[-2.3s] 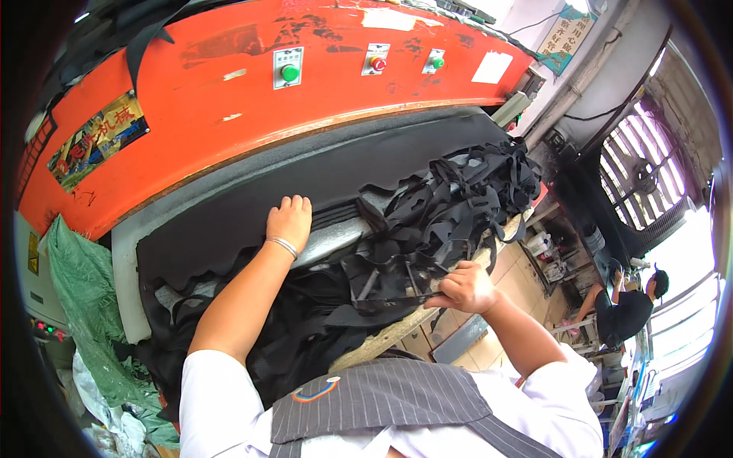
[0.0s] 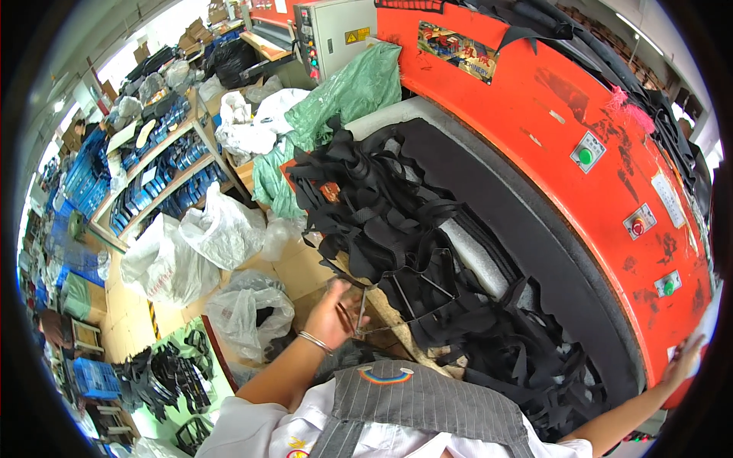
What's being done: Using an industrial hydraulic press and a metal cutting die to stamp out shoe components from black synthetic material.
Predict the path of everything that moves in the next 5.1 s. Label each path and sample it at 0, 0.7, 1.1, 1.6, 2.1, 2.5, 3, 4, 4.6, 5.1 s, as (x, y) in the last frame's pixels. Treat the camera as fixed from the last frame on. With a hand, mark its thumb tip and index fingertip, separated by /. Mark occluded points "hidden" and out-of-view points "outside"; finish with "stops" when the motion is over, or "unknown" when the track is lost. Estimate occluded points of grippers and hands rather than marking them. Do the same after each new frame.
metal cutting die: (403, 300) (349, 310) (369, 292) (350, 282) (341, 301) (334, 219) (349, 263) (357, 252) (529, 182) (440, 161)
white plastic paddle: hidden (438, 294) (458, 287) (407, 243) (405, 216) (321, 285) (414, 200) (710, 181) hidden hidden
left hand: (333, 283)/(344, 286) (342, 275)/(379, 323) (345, 304)/(388, 306) (303, 294)/(373, 281) (302, 295)/(370, 282) (313, 235)/(342, 220) (314, 247)/(367, 246) (358, 286)/(371, 244) (470, 223)/(488, 177) (405, 162)/(409, 158)
right hand: (694, 335)/(691, 326) (452, 334)/(443, 333) (470, 330)/(455, 319) (432, 278)/(423, 280) (432, 250)/(419, 270) (354, 302)/(366, 315) (435, 237)/(424, 259) (709, 199)/(701, 197) (528, 204)/(530, 202) (453, 154)/(458, 155)

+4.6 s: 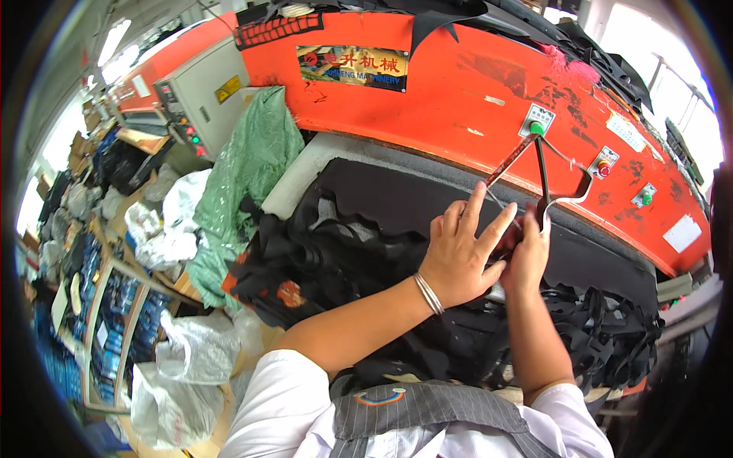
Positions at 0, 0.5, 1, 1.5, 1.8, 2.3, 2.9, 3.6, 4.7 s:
metal cutting die: (533, 189) (392, 189) (391, 197) (383, 187) (386, 191) (389, 191) (393, 183) (397, 156) hidden
left hand: (486, 256)/(500, 204) (340, 202)/(342, 194) (340, 203)/(342, 193) (338, 207)/(338, 194) (340, 204)/(340, 195) (341, 203)/(341, 196) (341, 195)/(340, 191) (483, 188)/(482, 181) (439, 275)/(435, 257)
right hand: (531, 208)/(524, 202) (400, 173)/(402, 171) (392, 186)/(395, 181) (429, 214)/(443, 190) (421, 238)/(438, 218) (423, 239)/(440, 221) (421, 227)/(437, 209) (635, 188)/(645, 186) (364, 234)/(360, 210)

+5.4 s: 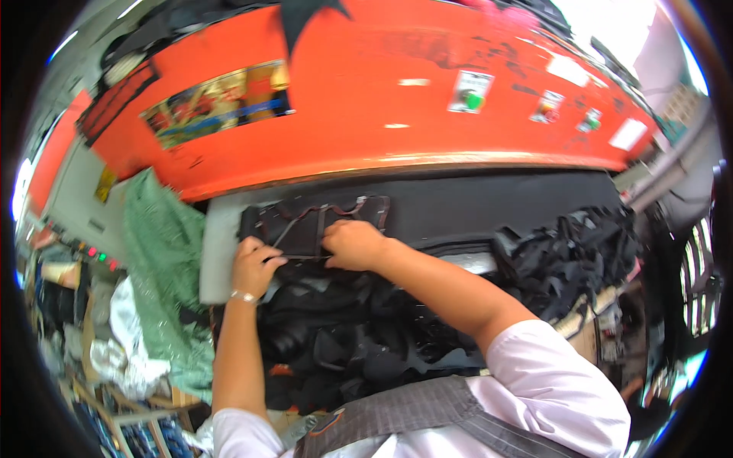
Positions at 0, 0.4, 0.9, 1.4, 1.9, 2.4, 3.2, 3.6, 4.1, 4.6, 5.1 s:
metal cutting die: (318, 229) (320, 226) (528, 195) (570, 293) (547, 300) (546, 305) (546, 305) (546, 305) (546, 307) (546, 304) (504, 232)
left hand: (283, 261)/(276, 255) (268, 242)/(260, 238) (334, 237)/(327, 216) (422, 257)/(426, 234) (409, 242)/(415, 221) (413, 248)/(425, 225) (417, 247)/(437, 222) (419, 251)/(438, 227) (387, 250)/(381, 234) (393, 260)/(385, 244) (379, 226)/(368, 221)
right hand: (332, 267)/(334, 248) (332, 273)/(336, 259) (487, 207)/(476, 186) (555, 283)/(550, 275) (557, 313)/(562, 295) (545, 278)/(552, 254) (495, 237)/(485, 206) (496, 229)/(492, 211) (552, 313)/(553, 292) (549, 304)/(549, 300) (521, 232)/(512, 223)

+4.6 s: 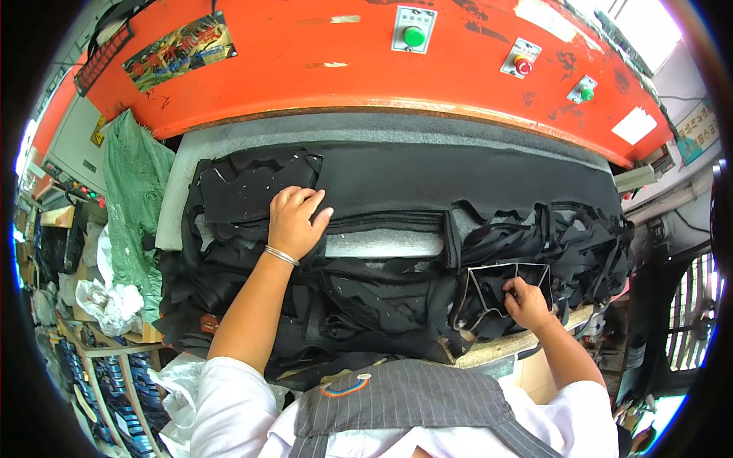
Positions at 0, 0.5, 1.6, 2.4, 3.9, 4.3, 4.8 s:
metal cutting die: (504, 295) (451, 195) (393, 179) stops
left hand: (326, 212)/(321, 193) (318, 174)/(311, 170) (269, 149)/(266, 142) (324, 220)/(314, 205) (324, 219)/(311, 198) (329, 222)/(315, 200) (333, 221)/(318, 200)
right hand: (509, 296)/(510, 291) (473, 200)/(466, 189) (388, 175)/(391, 171) (451, 214)/(455, 204) (463, 199)/(460, 167) (456, 207)/(454, 172) (457, 208)/(455, 196)

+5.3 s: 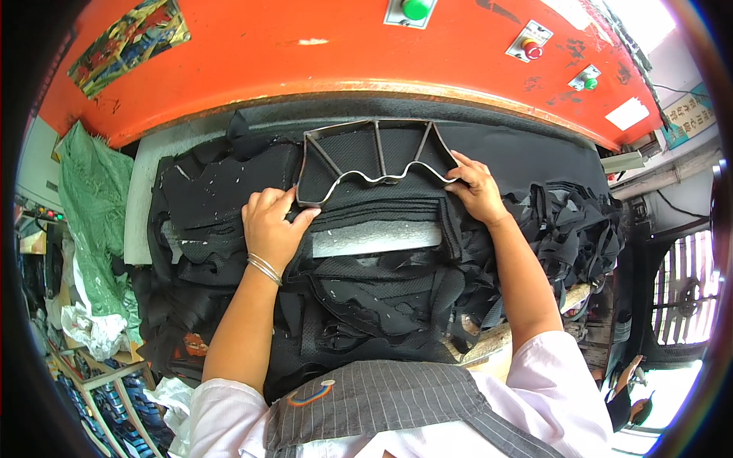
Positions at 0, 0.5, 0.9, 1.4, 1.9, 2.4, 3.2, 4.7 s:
metal cutting die: (378, 158) (371, 157) (369, 159) (373, 163) (369, 153) (369, 153) (433, 149) (421, 154)
stack of black synthetic sheets: (384, 169) (389, 168) (383, 174) (393, 178) (406, 174) (413, 156) (425, 168) (425, 168)
grey-white cutting board: (376, 237) (376, 237) (374, 232) (376, 231) (373, 225) (363, 229) (379, 233) (379, 233)
left hand: (313, 214)/(298, 191) (312, 212)/(290, 185) (303, 201)/(285, 182) (307, 203)/(285, 182) (301, 204)/(280, 185) (286, 216)/(275, 191) (307, 229)/(296, 195) (357, 198)/(339, 180)
right hand: (448, 189)/(448, 176) (444, 183)/(445, 170) (445, 179)/(444, 159) (453, 185)/(453, 159) (414, 343)/(416, 334) (443, 269)/(448, 249) (481, 194)/(489, 183) (474, 193)/(483, 183)

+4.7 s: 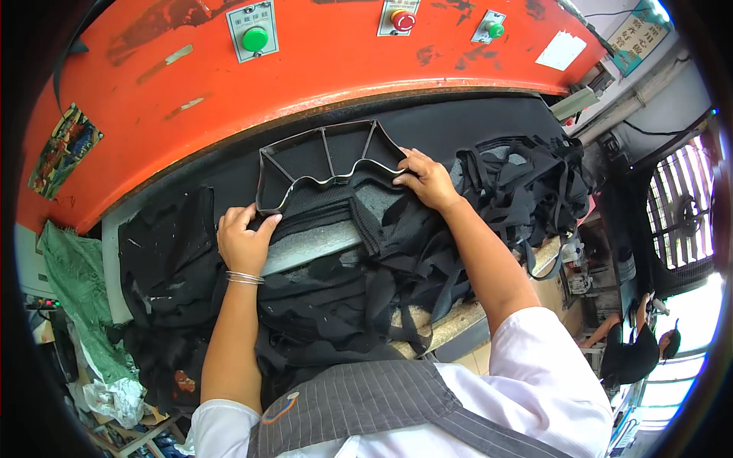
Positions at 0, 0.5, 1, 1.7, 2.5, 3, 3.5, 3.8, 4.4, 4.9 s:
metal cutting die: (329, 160) (329, 161) (324, 166) hidden hidden (357, 252) (357, 235) (365, 218) (550, 259) (542, 248)
stack of black synthetic sheets: (338, 172) (338, 172) (338, 173) (410, 180) stops
grey-white cutting board: (313, 245) (313, 245) (306, 245) (357, 353) stops
left hand: (277, 219)/(258, 208) (276, 220)/(256, 210) (266, 222)/(242, 206) (323, 186)/(296, 210) (343, 362)/(328, 365) (292, 322)/(278, 313) (311, 317)/(308, 310) (328, 306)/(313, 280) (440, 256)/(442, 231) (435, 242)/(445, 211)
right hand: (395, 180)/(402, 167) (394, 179)/(401, 165) (402, 169)/(407, 140) (586, 79)/(587, 78) (392, 350)/(396, 333) (375, 325)/(374, 296) (374, 296)/(369, 266) (385, 292)/(383, 266) (566, 245)/(565, 244) (553, 270)/(556, 259)

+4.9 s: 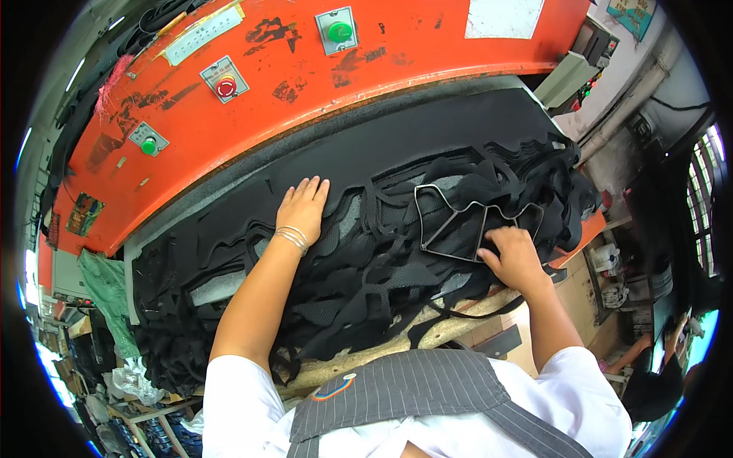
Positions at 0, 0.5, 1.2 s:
right hand: (483, 252)/(489, 238) (430, 206)/(428, 192) (382, 168)/(379, 159)

